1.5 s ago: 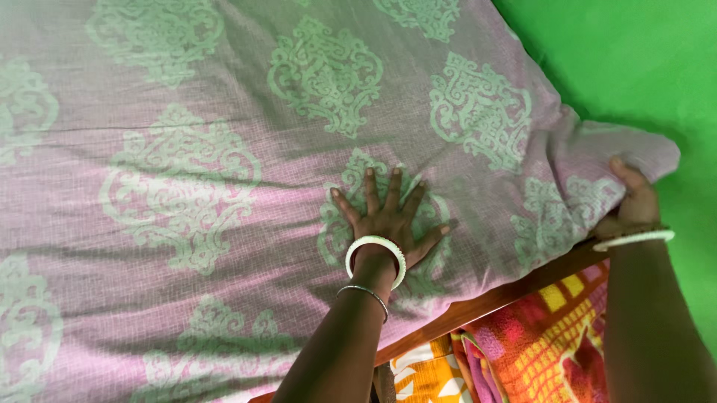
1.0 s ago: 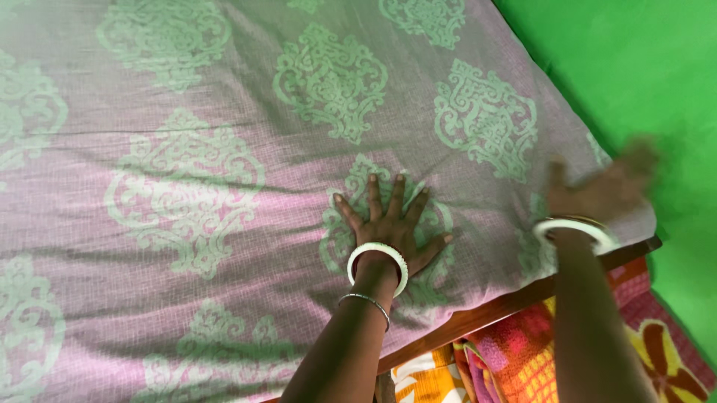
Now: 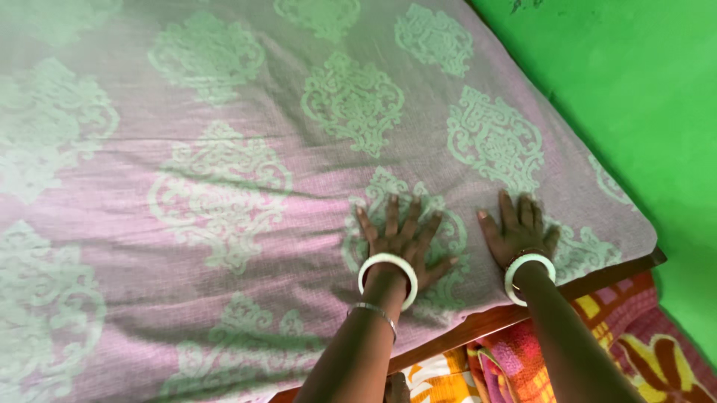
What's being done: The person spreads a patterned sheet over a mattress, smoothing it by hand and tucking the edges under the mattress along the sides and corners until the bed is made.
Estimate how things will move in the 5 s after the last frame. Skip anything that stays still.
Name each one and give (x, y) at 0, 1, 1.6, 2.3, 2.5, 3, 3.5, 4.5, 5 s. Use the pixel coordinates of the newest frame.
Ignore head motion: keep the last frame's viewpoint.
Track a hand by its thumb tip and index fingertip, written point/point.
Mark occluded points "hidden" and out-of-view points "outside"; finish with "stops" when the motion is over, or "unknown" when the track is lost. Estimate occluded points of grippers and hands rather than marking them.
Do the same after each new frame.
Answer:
pink patterned bedsheet: (291, 179) (177, 149) (87, 150) (11, 138) (12, 139) outside outside outside outside
left hand: (457, 261)/(437, 210) (253, 296)/(226, 248) (189, 328)/(170, 263) (87, 346)/(83, 341) (85, 332)/(85, 328) (19, 382)/(20, 349) outside/(21, 328) outside/(62, 278) (3, 332)/(49, 270)
right hand: (481, 214)/(505, 191) (380, 221)/(407, 189) (229, 263)/(249, 218) (136, 334)/(156, 308) (153, 314)/(167, 314) (134, 305)/(158, 282) (146, 338)/(130, 280) (141, 330)/(85, 258) (122, 337)/(85, 256)

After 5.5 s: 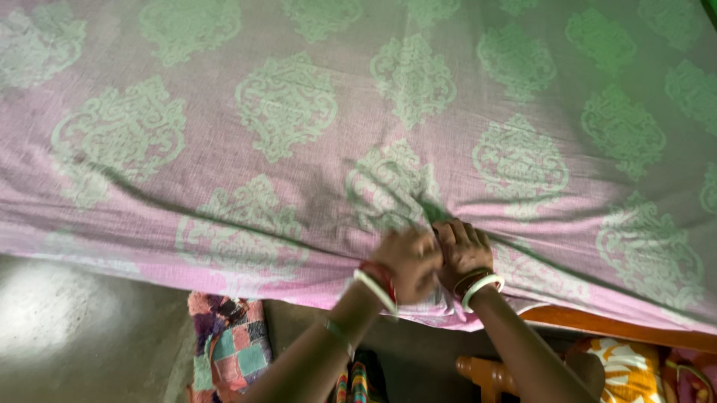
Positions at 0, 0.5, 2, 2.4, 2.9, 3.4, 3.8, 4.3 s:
pink patterned bedsheet: (364, 151) (377, 154) (386, 157) (381, 158) (388, 151) (384, 150) (374, 154) (373, 145)
left hand: (431, 283)/(436, 259) (402, 307)/(395, 284) (385, 287)/(366, 284) (397, 262)/(375, 269) (398, 249)/(402, 201) (411, 268)/(398, 210) (365, 212)/(347, 180) (349, 214)/(347, 187)
right hand: (435, 262)/(438, 226) (457, 241)/(454, 213) (428, 287)/(423, 238) (430, 294)/(405, 235) (429, 296)/(405, 264) (431, 251)/(450, 215) (425, 228)/(435, 191) (339, 260)/(355, 210)

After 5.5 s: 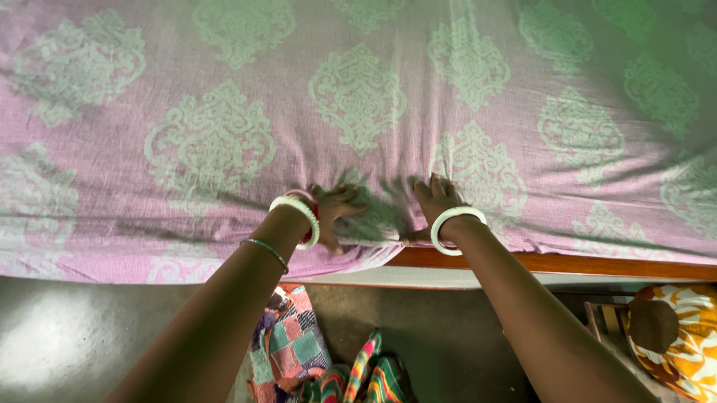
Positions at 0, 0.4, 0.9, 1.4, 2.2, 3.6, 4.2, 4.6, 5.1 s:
pink patterned bedsheet: (358, 129) (354, 127) (356, 133) (346, 132) (337, 131) (316, 122) (321, 126) (319, 125) (326, 119)
left hand: (331, 256)/(366, 207) (321, 257)/(364, 209) (316, 256)/(347, 205) (331, 263)/(358, 212) (349, 253)/(367, 197) (337, 222)/(333, 209) (301, 234)/(292, 232) (293, 250)/(278, 252) (370, 178)/(366, 152)
right hand: (404, 249)/(416, 181) (415, 250)/(416, 183) (421, 250)/(412, 182) (423, 256)/(378, 208) (407, 235)/(379, 204) (376, 192)/(364, 170) (380, 229)/(359, 188) (384, 232)/(355, 197) (379, 242)/(351, 210)

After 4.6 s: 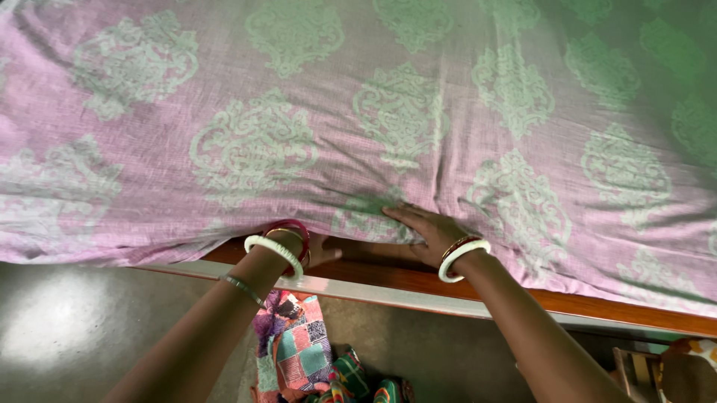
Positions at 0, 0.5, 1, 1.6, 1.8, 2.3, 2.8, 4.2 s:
pink patterned bedsheet: (364, 134) (371, 129) (380, 124) (391, 127) (385, 129) (385, 128) (379, 125) (310, 134)
left hand: (321, 253)/(305, 252) (408, 194)/(405, 167) (382, 240)/(375, 178) (368, 234)/(372, 178) (379, 216)/(361, 165) (377, 196)/(358, 165) (379, 198)/(357, 163) (381, 201)/(370, 167)
right hand: (413, 247)/(389, 209) (405, 257)/(381, 221) (423, 260)/(415, 216) (367, 276)/(377, 221) (437, 213)/(453, 178) (337, 245)/(356, 199) (392, 195)/(420, 168) (324, 224)/(367, 178)

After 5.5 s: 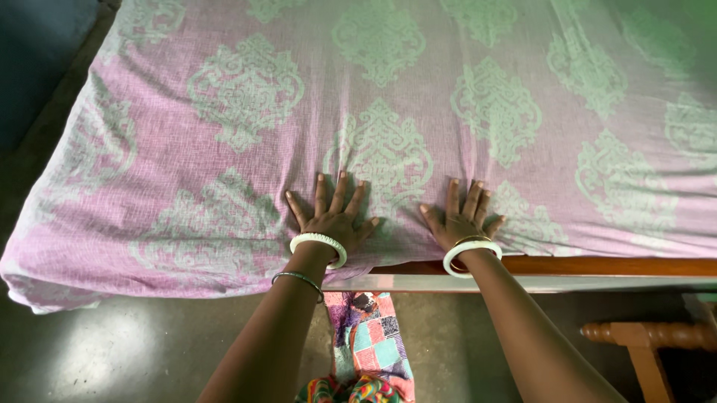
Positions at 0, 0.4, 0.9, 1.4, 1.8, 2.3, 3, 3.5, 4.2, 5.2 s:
pink patterned bedsheet: (375, 134) (384, 141) (362, 129) (362, 119) (353, 102) (357, 106) (359, 105) (354, 112) stops
left hand: (378, 221)/(363, 183) (366, 260)/(379, 206) (315, 266)/(363, 214) (304, 263)/(346, 213) (280, 272)/(290, 219) (253, 240)/(261, 239) (268, 241)/(301, 205) (263, 243)/(305, 200) (270, 250)/(308, 200) (269, 245)/(308, 194)
right hand: (422, 204)/(456, 177) (382, 250)/(404, 190) (381, 266)/(389, 187) (369, 253)/(382, 194) (338, 280)/(350, 201) (315, 260)/(314, 254) (342, 245)/(342, 209) (333, 250)/(336, 211) (334, 233)/(345, 215) (328, 253)/(343, 213)

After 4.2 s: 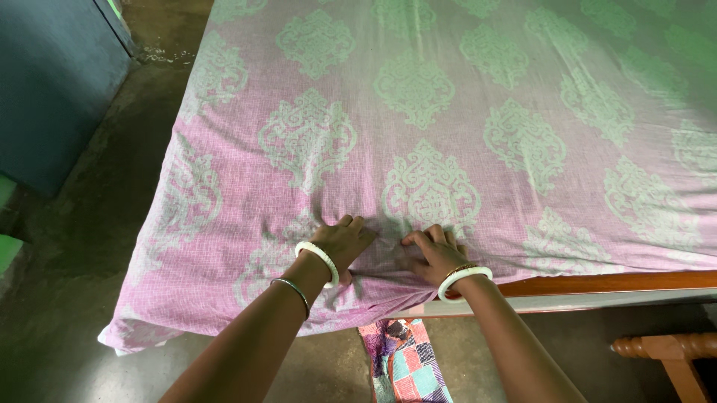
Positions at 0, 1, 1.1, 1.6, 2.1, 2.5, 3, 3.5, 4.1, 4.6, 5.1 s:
pink patterned bedsheet: (414, 151) (411, 155) (407, 154) (408, 154) (407, 152) (405, 154) (409, 160) (406, 152) (406, 145) (399, 151) (407, 153)
left hand: (344, 282)/(374, 233) (342, 277)/(372, 227) (343, 277)/(374, 230) (349, 258)/(377, 224) (347, 278)/(379, 225) (358, 263)/(370, 225) (391, 249)/(398, 211) (382, 279)/(379, 257) (344, 270)/(350, 252) (294, 278)/(289, 272) (276, 280)/(263, 289)
right hand: (401, 261)/(406, 243) (399, 281)/(406, 243) (399, 281)/(406, 243) (397, 280)/(405, 241) (399, 276)/(408, 238) (400, 258)/(407, 232) (424, 239)/(419, 215) (426, 237)/(421, 216) (410, 249)/(420, 237) (382, 264)/(394, 245) (464, 224)/(490, 197)

